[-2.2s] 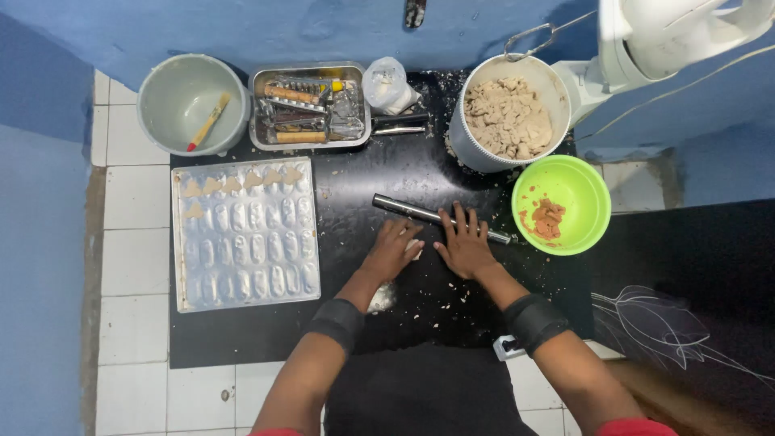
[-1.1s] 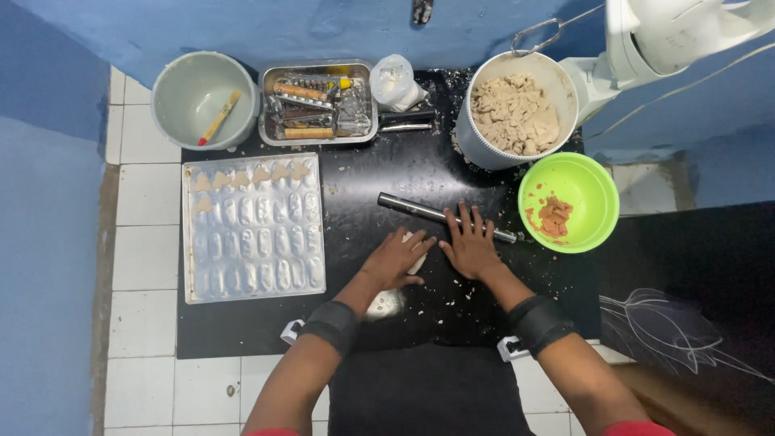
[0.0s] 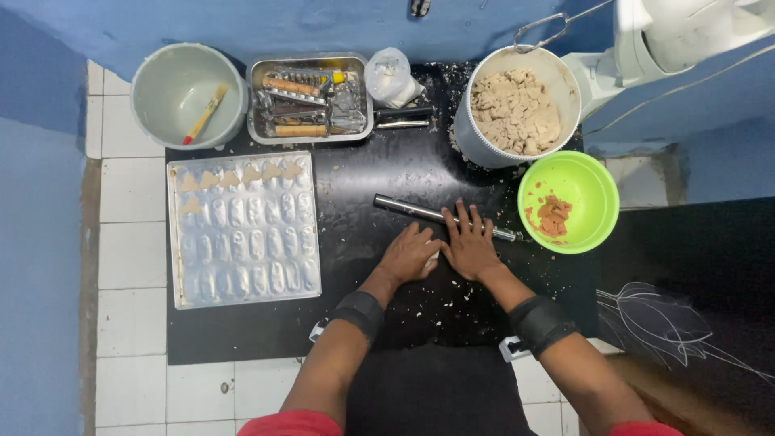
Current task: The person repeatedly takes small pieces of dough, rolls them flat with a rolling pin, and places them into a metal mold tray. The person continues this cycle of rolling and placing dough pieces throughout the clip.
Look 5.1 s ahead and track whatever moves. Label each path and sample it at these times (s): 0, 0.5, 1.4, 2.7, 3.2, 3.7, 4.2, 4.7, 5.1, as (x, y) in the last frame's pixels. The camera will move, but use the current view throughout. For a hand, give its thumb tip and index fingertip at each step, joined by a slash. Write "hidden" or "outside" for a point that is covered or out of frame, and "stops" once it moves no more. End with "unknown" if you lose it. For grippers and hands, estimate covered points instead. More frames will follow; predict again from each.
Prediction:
steel rolling pin: (444, 218) (444, 218) (447, 228) (424, 233) (423, 245) (421, 243) (421, 241) (420, 233) (424, 240)
lump of beige dough: (425, 257) (423, 250) (416, 236) stops
left hand: (433, 263)/(440, 247) (436, 265)/(439, 230) (416, 235)/(414, 210) (399, 225)/(389, 234) (398, 231)/(385, 252) (395, 234)/(387, 243) (395, 229)/(382, 241) (393, 222)/(384, 230) (393, 247)/(385, 242)
right hand: (442, 244)/(446, 209) (440, 242)/(446, 208) (452, 238)/(448, 216) (443, 225)/(457, 230) (445, 229)/(463, 248) (443, 230)/(452, 240) (443, 229)/(458, 241) (444, 224)/(452, 230) (438, 245)/(449, 236)

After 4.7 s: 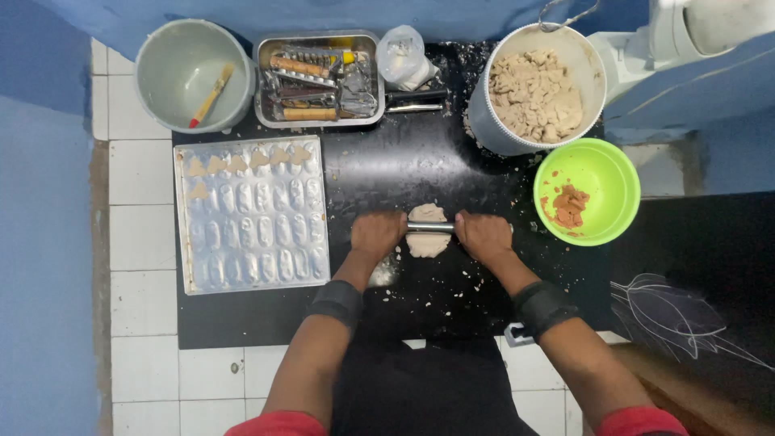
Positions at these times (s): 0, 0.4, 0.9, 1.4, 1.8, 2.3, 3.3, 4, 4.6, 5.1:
left hand: (404, 216)/(395, 223) (405, 242)/(396, 236) (409, 216)/(398, 184) (404, 238)/(391, 209) (401, 204)/(397, 174) (404, 232)/(393, 199) (408, 228)/(399, 198) (409, 229)/(399, 199) (406, 239)/(393, 208) (401, 185)/(391, 155)
right hand: (457, 217)/(465, 224) (451, 239)/(462, 230) (448, 219)/(461, 185) (450, 235)/(469, 202) (447, 201)/(455, 171) (446, 229)/(459, 200) (443, 215)/(452, 208) (468, 203)/(466, 202) (464, 223)/(464, 218) (451, 177)/(460, 154)

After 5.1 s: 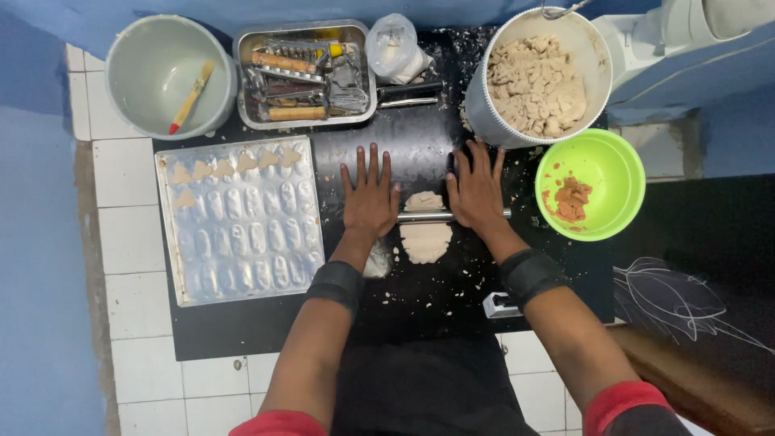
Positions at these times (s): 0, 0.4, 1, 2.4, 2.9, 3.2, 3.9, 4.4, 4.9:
steel rolling pin: (434, 216) (432, 233) (435, 221) (437, 233) (433, 225) (429, 233) (427, 221) (435, 250) (483, 188)
left hand: (397, 185)/(385, 153) (401, 239)/(387, 205) (407, 209)/(391, 174) (408, 232)/(397, 198) (403, 202)/(393, 169) (400, 227)/(382, 193) (397, 199)/(383, 165) (402, 278)/(401, 241) (443, 269)/(429, 219)
right hand: (449, 176)/(458, 150) (448, 222)/(460, 188) (454, 199)/(460, 181) (475, 210)/(466, 199) (463, 191)/(462, 174) (446, 217)/(457, 189) (441, 196)/(460, 165) (451, 256)/(458, 237) (497, 209)/(508, 198)

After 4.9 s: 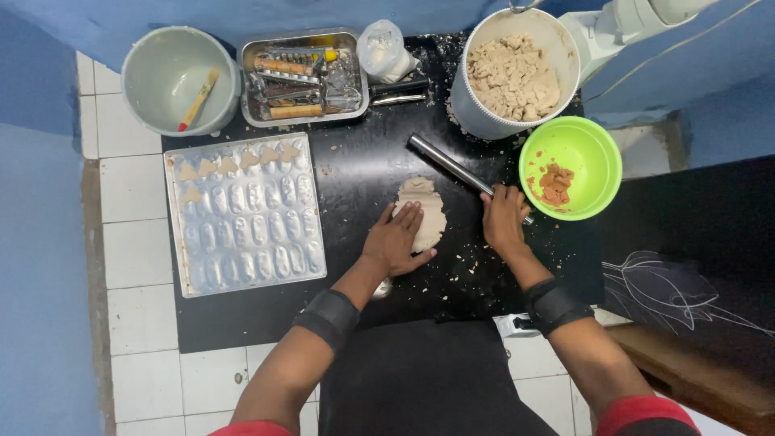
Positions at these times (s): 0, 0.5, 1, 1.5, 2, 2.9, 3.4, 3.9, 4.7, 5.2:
lump of beige dough: (420, 214) (420, 214) (420, 214) (420, 214) (420, 214) (418, 222) (414, 232) stops
small metal cookie cutter: hidden hidden (445, 222) (417, 212) (416, 215) (455, 216) (478, 217) stops
left hand: (435, 252)/(420, 208) (436, 252)/(425, 210) (390, 238)/(379, 200) (390, 236)/(378, 199) (390, 230)/(379, 200) (413, 214)/(417, 190) (405, 233)/(404, 200) (393, 228)/(398, 213) (395, 249)/(396, 223) (403, 243)/(393, 215)
right hand: (484, 197)/(494, 188) (472, 221)/(480, 205) (443, 230)/(441, 217) (410, 215)/(411, 212) (408, 220)/(409, 213) (435, 211)/(428, 178) (428, 218)/(424, 199) (426, 232)/(428, 208) (423, 235)/(430, 216) (423, 241)/(429, 215)

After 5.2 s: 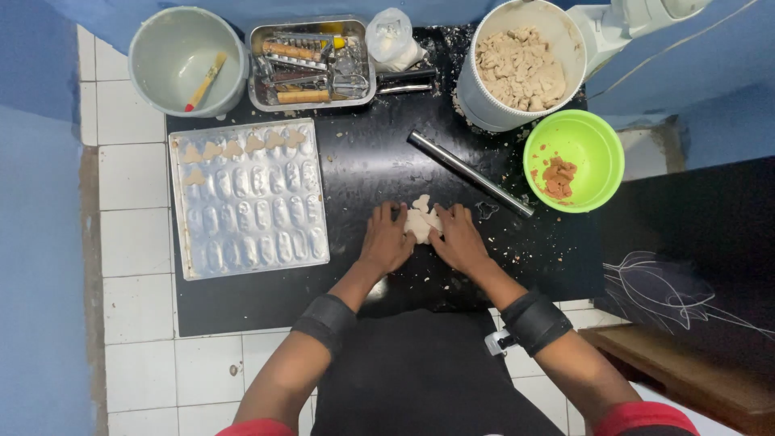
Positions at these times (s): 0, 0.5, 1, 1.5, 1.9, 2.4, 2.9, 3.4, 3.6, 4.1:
small three-lobed dough cutout: (421, 202) (421, 202) (422, 204) (420, 202) (418, 204) (417, 207) (409, 200) (330, 187) (277, 189) (235, 199)
left hand: (411, 233)/(402, 206) (411, 238)/(413, 215) (395, 244)/(400, 219) (399, 232)/(404, 208) (409, 221)/(408, 195) (408, 221)/(404, 194) (404, 193)/(408, 204) (324, 186)/(334, 186) (272, 189)/(281, 185) (224, 197)/(232, 196)
right hand: (432, 231)/(438, 206) (436, 229)/(436, 214) (438, 210)/(422, 188) (436, 211)/(421, 203) (428, 210)/(420, 196) (433, 210)/(419, 197) (422, 209)/(415, 195) (326, 199)/(327, 174) (278, 197)/(282, 185) (223, 196)/(230, 190)

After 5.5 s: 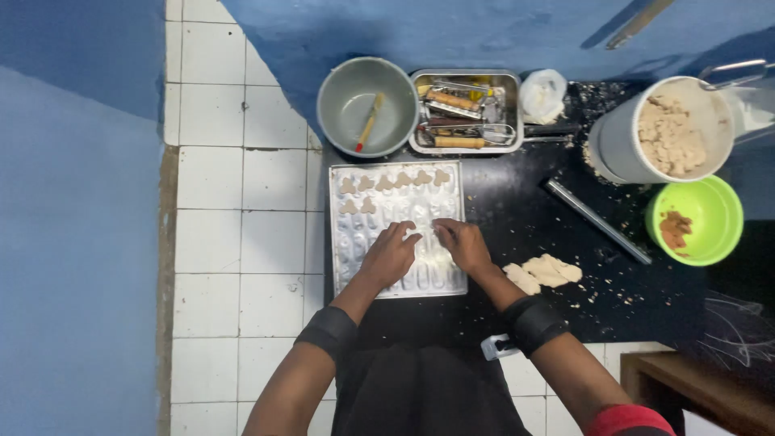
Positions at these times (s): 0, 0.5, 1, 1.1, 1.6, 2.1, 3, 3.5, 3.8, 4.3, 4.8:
steel rolling pin: (598, 220) (598, 220) (598, 220) (598, 220) (598, 220) (598, 220) (598, 220) (598, 220) (598, 220) (598, 220) (602, 238)
lump of beige dough: (542, 274) (529, 278) (536, 280) (534, 278) (553, 269) (542, 254) (560, 248) (541, 253) (554, 251) (546, 246) (563, 253)
left hand: (409, 250)/(419, 237) (514, 287)/(510, 282) (545, 280)/(530, 276) (543, 275)/(526, 275) (572, 240)/(582, 253) (564, 233)/(561, 249) (545, 221)/(521, 206) (531, 256)/(512, 220) (531, 255)/(513, 219) (531, 254)/(512, 218) (558, 295)/(546, 225)
right hand: (438, 229)/(436, 223) (546, 303)/(548, 252) (546, 300)/(538, 268) (544, 295)/(539, 266) (562, 295)/(565, 250) (587, 277)/(616, 220) (574, 237)/(565, 239) (546, 255)/(546, 246) (539, 224)/(542, 206) (531, 230)/(532, 212) (610, 247)/(615, 228)

